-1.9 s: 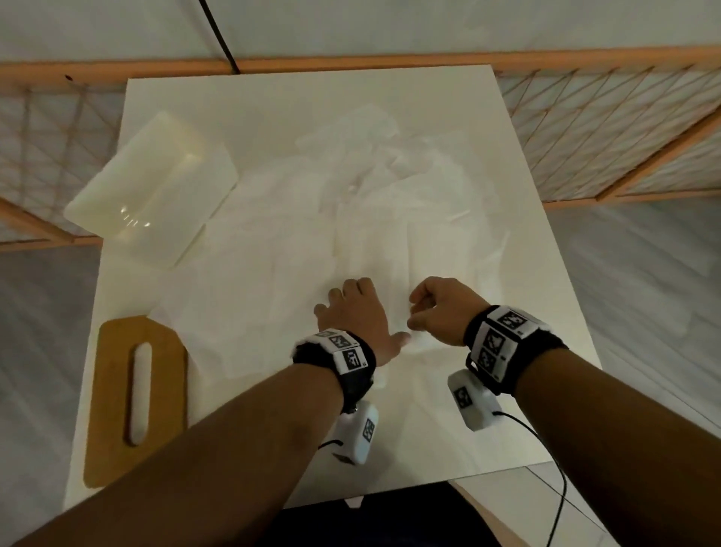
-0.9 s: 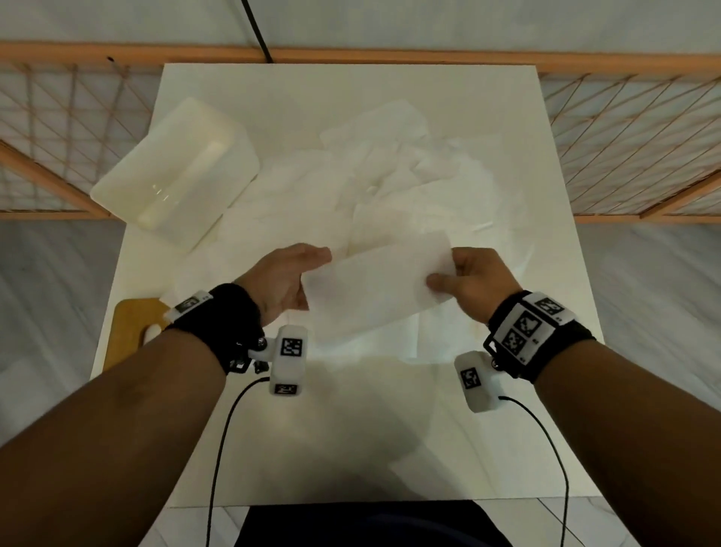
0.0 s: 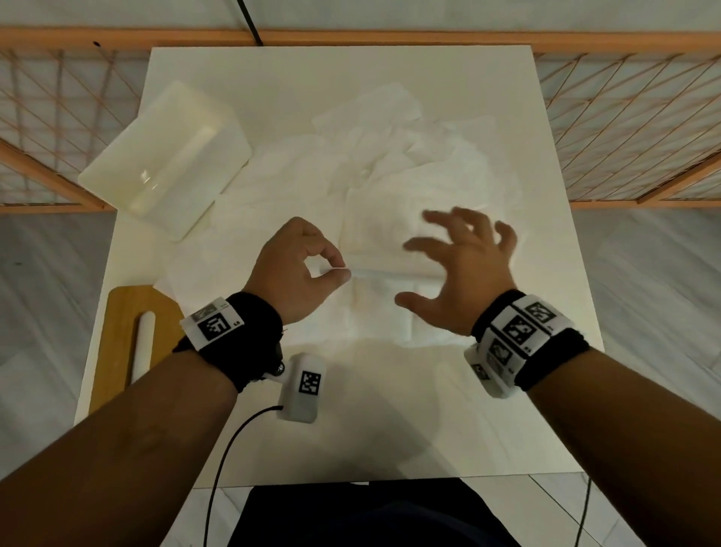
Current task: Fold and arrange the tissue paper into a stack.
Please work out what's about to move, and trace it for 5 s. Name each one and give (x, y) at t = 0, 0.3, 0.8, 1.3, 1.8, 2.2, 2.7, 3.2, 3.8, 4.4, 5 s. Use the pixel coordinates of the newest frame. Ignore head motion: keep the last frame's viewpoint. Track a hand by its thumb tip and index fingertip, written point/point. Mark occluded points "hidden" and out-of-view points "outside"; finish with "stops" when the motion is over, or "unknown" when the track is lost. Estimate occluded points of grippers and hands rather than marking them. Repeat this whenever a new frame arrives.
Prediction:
white tissue sheet: (385, 274) (362, 330) (371, 388) (367, 417) stops
white tissue sheet: hidden (387, 268) (387, 268) (397, 266) (424, 248) (417, 261) (405, 258) (394, 373) (392, 384) stops
white tissue sheet: hidden hidden hidden hidden hidden hidden hidden (392, 257) (396, 256) (389, 255) (407, 231)
left hand: (347, 271)/(339, 267) (328, 290)/(328, 278) (362, 296)/(353, 282) (387, 284)/(370, 284) (414, 278)/(412, 247) (383, 257)/(356, 246) (391, 274)/(401, 263) (325, 234)/(317, 253) (372, 257)/(360, 251) (375, 261)/(350, 227) (372, 239)/(362, 237)
right hand: (398, 298)/(407, 252) (393, 352)/(390, 357) (369, 418)/(373, 406) (412, 344)/(411, 328) (425, 260)/(442, 253) (425, 283)/(450, 260) (423, 253)/(427, 273) (406, 356)/(407, 354) (406, 306)/(422, 297) (409, 218)/(421, 205) (440, 183)/(442, 182)

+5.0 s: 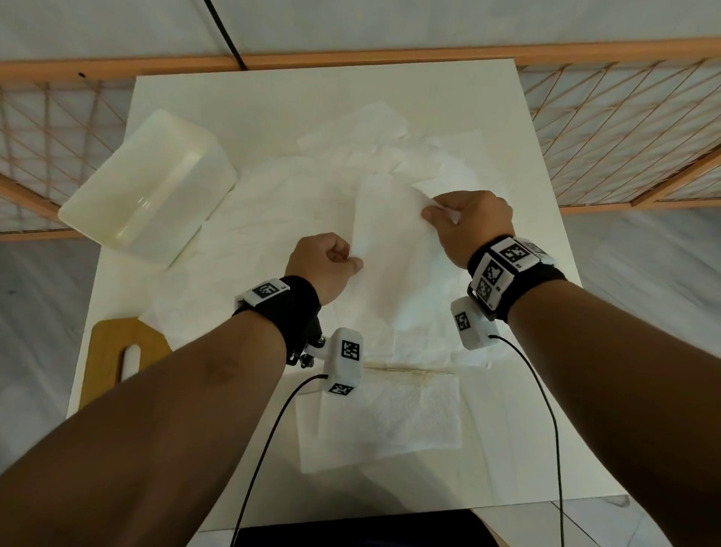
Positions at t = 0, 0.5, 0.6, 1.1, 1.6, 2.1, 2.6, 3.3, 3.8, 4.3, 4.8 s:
white tissue sheet: (394, 254) (424, 258) (432, 263) (422, 263) (403, 274) (368, 379) (385, 409) (380, 411) (372, 416) (380, 417) (383, 384)
left hand: (361, 261)/(349, 261) (393, 289)/(394, 280) (404, 313)/(407, 300) (414, 270)/(404, 228) (373, 273)/(372, 269) (323, 370)/(328, 351) (318, 390)/(319, 380) (328, 388)/(318, 374) (317, 370)/(324, 361) (358, 411)/(355, 382) (307, 393)/(324, 387)
right hand: (427, 203)/(429, 201) (446, 222)/(443, 219) (459, 220)/(447, 223) (429, 254)/(431, 239) (416, 267)/(422, 275) (383, 361)/(392, 361) (403, 401)/(417, 374) (390, 400)/(408, 374) (387, 398)/(393, 383) (386, 396)/(392, 380) (390, 353)/(391, 351)

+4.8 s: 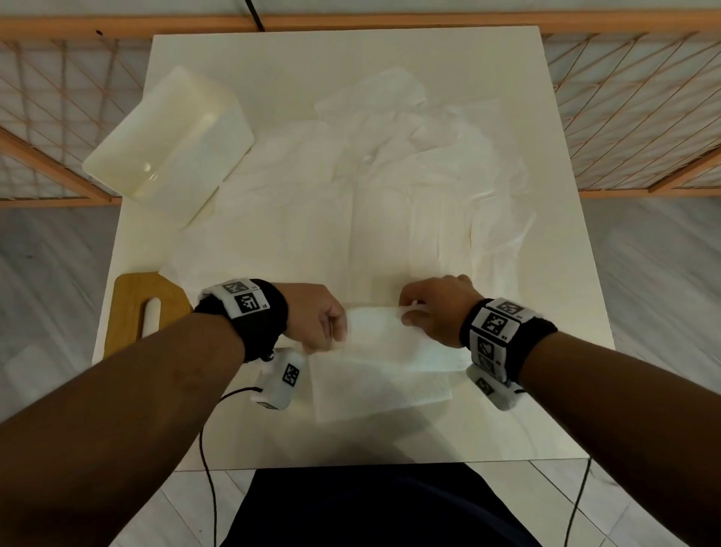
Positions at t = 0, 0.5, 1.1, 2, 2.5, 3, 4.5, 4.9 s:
white tissue sheet: (394, 338) (363, 384) (358, 379) (402, 262) (400, 266) (396, 269) (392, 277) (390, 273)
left hand: (320, 346)/(336, 342) (309, 306)/(326, 320) (330, 330)/(340, 330) (371, 256)/(364, 274) (368, 259)/(375, 276) (360, 274)/(367, 278) (382, 302)/(383, 290) (381, 280)/(387, 279)
right hand: (402, 313)/(402, 311) (365, 365)/(359, 358) (367, 387)/(356, 343) (382, 269)/(400, 266) (400, 261)/(408, 268) (427, 274)/(416, 288) (405, 270)/(405, 279) (390, 279)/(399, 275)

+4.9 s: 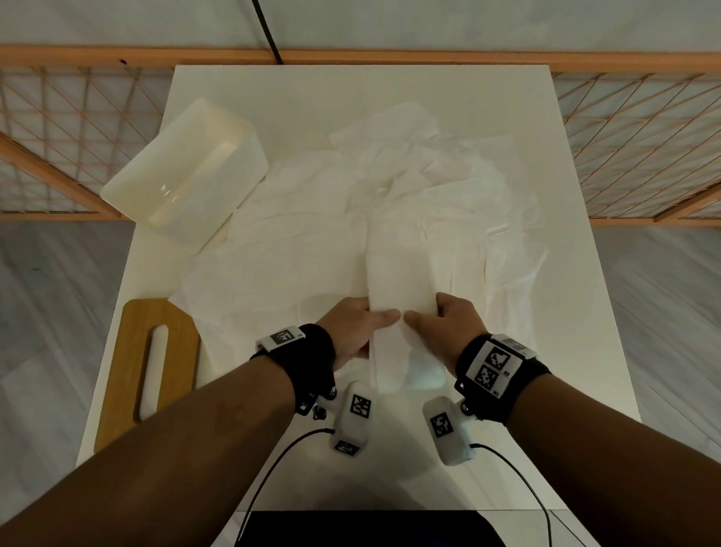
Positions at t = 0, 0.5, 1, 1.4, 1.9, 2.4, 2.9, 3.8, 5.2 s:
white tissue sheet: (402, 307) (385, 299) (393, 331) (401, 402) (402, 415) stops
white tissue sheet: (393, 281) (393, 281) (393, 281) (393, 281) (393, 280) (420, 266) (388, 279) (410, 287) (420, 394)
left hand: (393, 314)/(399, 313) (368, 287)/(378, 284) (364, 298)/(357, 282) (333, 399)/(334, 391) (372, 325)/(355, 315) (417, 252)/(412, 266) (386, 274)/(382, 268) (400, 286)/(391, 280) (399, 385)/(402, 371)
right hand: (403, 313)/(412, 309) (397, 298)/(408, 302) (408, 340)/(413, 342) (408, 387)/(428, 377) (403, 290)/(417, 289) (407, 276)/(416, 285) (401, 272)/(426, 268) (415, 274)/(431, 285) (441, 381)/(439, 363)

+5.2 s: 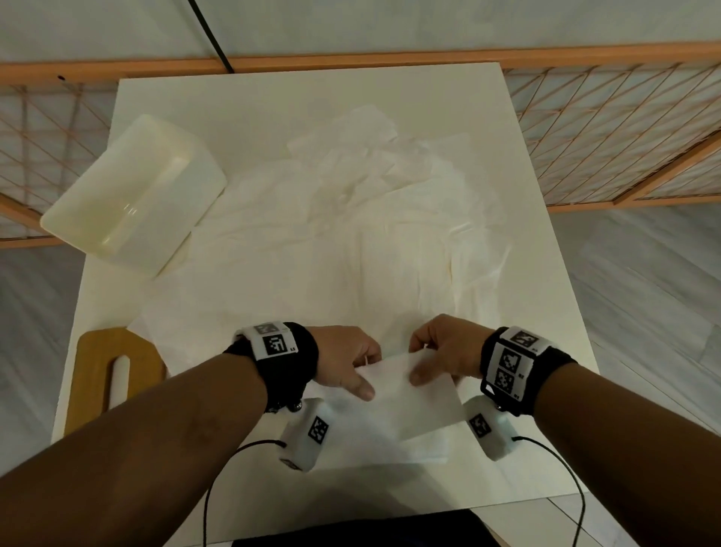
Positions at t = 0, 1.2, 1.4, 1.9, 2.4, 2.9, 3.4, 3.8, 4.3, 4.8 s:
white tissue sheet: (397, 400) (377, 425) stops
white tissue sheet: (385, 282) (361, 292) (353, 290) (341, 292) (345, 297) (360, 294) (369, 286) (391, 288) (383, 295) (394, 294)
left hand: (373, 395)/(375, 380) (348, 318)/(320, 298) (331, 314)/(323, 300) (346, 286)/(350, 277) (342, 285)/(338, 285) (337, 299)/(346, 286) (365, 272)/(372, 275) (376, 279)/(373, 288) (304, 286)/(295, 279) (361, 297)/(343, 289)
right hand: (415, 386)/(412, 368) (341, 319)/(360, 298) (331, 322)/(346, 320) (362, 275)/(374, 285) (359, 288)/(370, 293) (388, 281)/(386, 286) (376, 261)/(362, 285) (406, 299)/(408, 295) (445, 289)/(444, 298) (436, 281)/(457, 276)

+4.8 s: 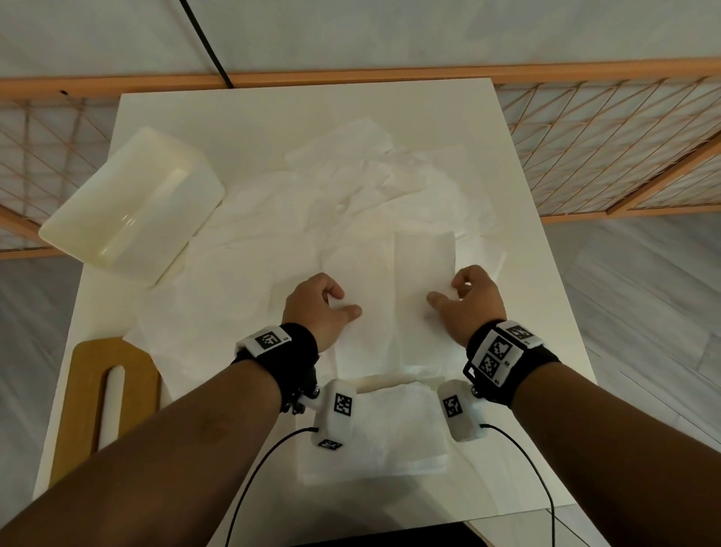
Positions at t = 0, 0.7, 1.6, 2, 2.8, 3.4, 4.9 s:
white tissue sheet: (390, 302) (413, 300) (403, 297) (405, 292) (379, 301) (376, 300) (400, 420)
left hand: (358, 305)/(339, 298) (409, 296)/(368, 287) (367, 440)/(386, 429) (410, 479)/(412, 439) (358, 320)/(346, 303) (362, 318)/(350, 307) (374, 412)/(368, 390)
right hand: (432, 290)/(452, 285) (411, 294)/(415, 293) (439, 282)/(439, 279) (442, 280)/(442, 274) (390, 282)/(415, 275) (379, 282)/(398, 283) (427, 415)/(441, 401)

